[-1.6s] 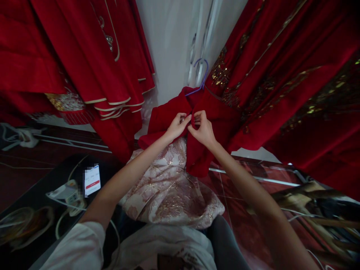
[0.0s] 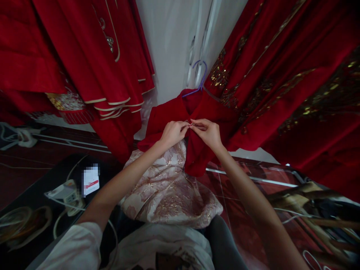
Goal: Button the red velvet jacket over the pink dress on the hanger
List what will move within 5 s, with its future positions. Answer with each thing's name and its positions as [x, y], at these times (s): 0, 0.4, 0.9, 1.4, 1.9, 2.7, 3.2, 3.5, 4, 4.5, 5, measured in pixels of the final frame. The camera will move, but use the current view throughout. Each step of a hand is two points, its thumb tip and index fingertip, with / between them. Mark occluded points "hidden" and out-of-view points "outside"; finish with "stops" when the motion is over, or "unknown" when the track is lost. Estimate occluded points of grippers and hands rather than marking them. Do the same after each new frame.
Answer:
red velvet jacket: [191, 113] [192, 113] [192, 113] [192, 113] [193, 114] [190, 126] stops
left hand: [188, 127]/[191, 126] [188, 127]/[189, 128] [190, 127]/[191, 126] [189, 124]/[190, 125] [187, 132]/[191, 123] [184, 157]/[189, 153] [164, 139]/[166, 136] [167, 140]/[167, 134] [170, 133]/[168, 131] [169, 133]/[168, 130] [167, 134]/[167, 130]
right hand: [192, 126]/[191, 121] [191, 126]/[191, 122] [192, 125]/[192, 119] [192, 125]/[193, 119] [189, 132]/[198, 121] [186, 145]/[189, 138] [180, 144]/[175, 137] [178, 141]/[172, 136] [173, 134]/[169, 131] [173, 133]/[169, 130] [173, 132]/[172, 130]

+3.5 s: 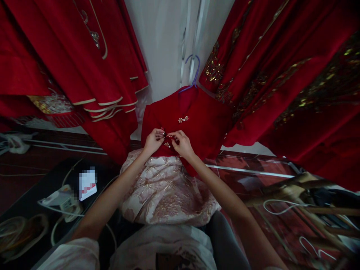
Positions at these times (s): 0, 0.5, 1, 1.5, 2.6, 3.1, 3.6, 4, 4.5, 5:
left hand: [163, 139]/[163, 133] [165, 132]/[164, 130] [165, 132]/[164, 129] [163, 133]/[162, 129] [165, 154]/[167, 151] [163, 152]/[164, 150] [164, 154]/[166, 150] stops
right hand: [174, 140]/[168, 135] [169, 133]/[164, 130] [169, 131]/[165, 129] [169, 131]/[167, 128] [173, 155]/[174, 149] [168, 151]/[169, 149] [169, 150]/[166, 148] [168, 149]/[166, 148] [183, 139]/[183, 138] [181, 141]/[180, 140]

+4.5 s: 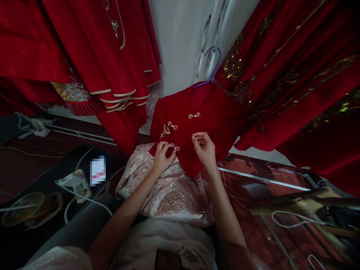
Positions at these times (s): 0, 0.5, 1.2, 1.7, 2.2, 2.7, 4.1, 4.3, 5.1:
red velvet jacket: [192, 125] [193, 126] [193, 124] [195, 125] [201, 125] [201, 129] [162, 135] stops
pink brocade dress: [172, 191] [172, 191] [172, 191] [172, 191] [172, 191] [172, 191] [180, 171] [177, 171] [181, 174]
left hand: [174, 150]/[175, 147] [175, 150]/[174, 148] [174, 127]/[175, 124] [179, 124]/[181, 120] [199, 117]/[197, 115] [199, 118]/[199, 116] [165, 98]/[165, 105] [161, 111]/[161, 119] [197, 133]/[195, 133]
right hand: [194, 137]/[194, 136] [192, 138]/[191, 137] [192, 139]/[191, 138] [192, 139]/[192, 138] [198, 137]/[197, 137] [199, 122]/[200, 112] [257, 112]/[256, 109] [247, 123]/[251, 123] unknown

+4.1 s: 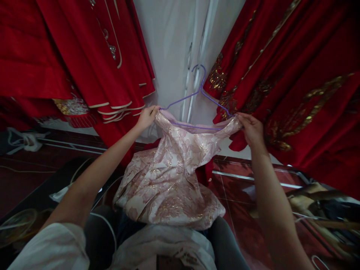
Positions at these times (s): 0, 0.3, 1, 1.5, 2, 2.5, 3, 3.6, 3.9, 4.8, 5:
red velvet jacket: [205, 173] [205, 173] [205, 173] [205, 173] [205, 173] [205, 173] [205, 173] hidden hidden [147, 125] [155, 126]
left hand: [158, 108]/[159, 114] [156, 120]/[156, 127] [190, 138]/[188, 139] [191, 141]/[189, 142] [171, 123]/[171, 126] [154, 119]/[156, 125] [177, 107]/[177, 112] [169, 141]/[167, 140] unknown
right hand: [239, 117]/[239, 115] [233, 127]/[236, 127] unknown

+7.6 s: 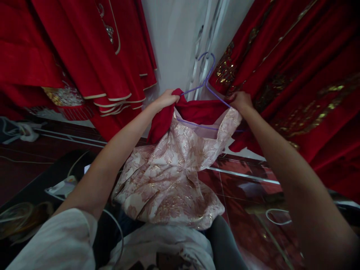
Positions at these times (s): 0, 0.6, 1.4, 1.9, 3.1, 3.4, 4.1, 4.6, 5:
red velvet jacket: [190, 112] [208, 117] [198, 112] [197, 109] [197, 114] [198, 113] [198, 113] [196, 129] [194, 125]
right hand: [229, 106]/[228, 102] [264, 122]/[276, 115] [205, 121]/[212, 120] [198, 127]/[200, 123] [196, 125]/[196, 123] [197, 125]/[196, 121] [196, 127]/[196, 122] [190, 143]/[208, 124] [201, 154]/[200, 137]

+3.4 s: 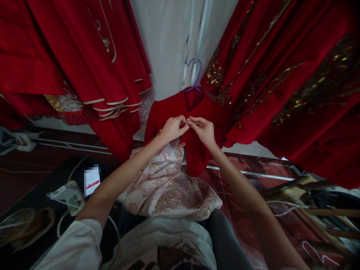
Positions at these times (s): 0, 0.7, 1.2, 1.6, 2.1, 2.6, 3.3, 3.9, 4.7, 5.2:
red velvet jacket: [190, 112] [190, 112] [190, 126] [188, 124] [186, 128] [189, 128] stops
left hand: [188, 125]/[186, 125] [187, 127]/[186, 129] [181, 137]/[186, 126] [160, 141]/[162, 139] [176, 152]/[181, 146] [180, 161]/[183, 160] [169, 132]/[168, 131] stops
right hand: [190, 122]/[189, 118] [189, 123]/[189, 120] [185, 139]/[200, 121] [197, 150]/[194, 134] [213, 134]/[210, 134] [175, 137]/[173, 132] [173, 134]/[173, 133] [172, 131]/[172, 131] stops

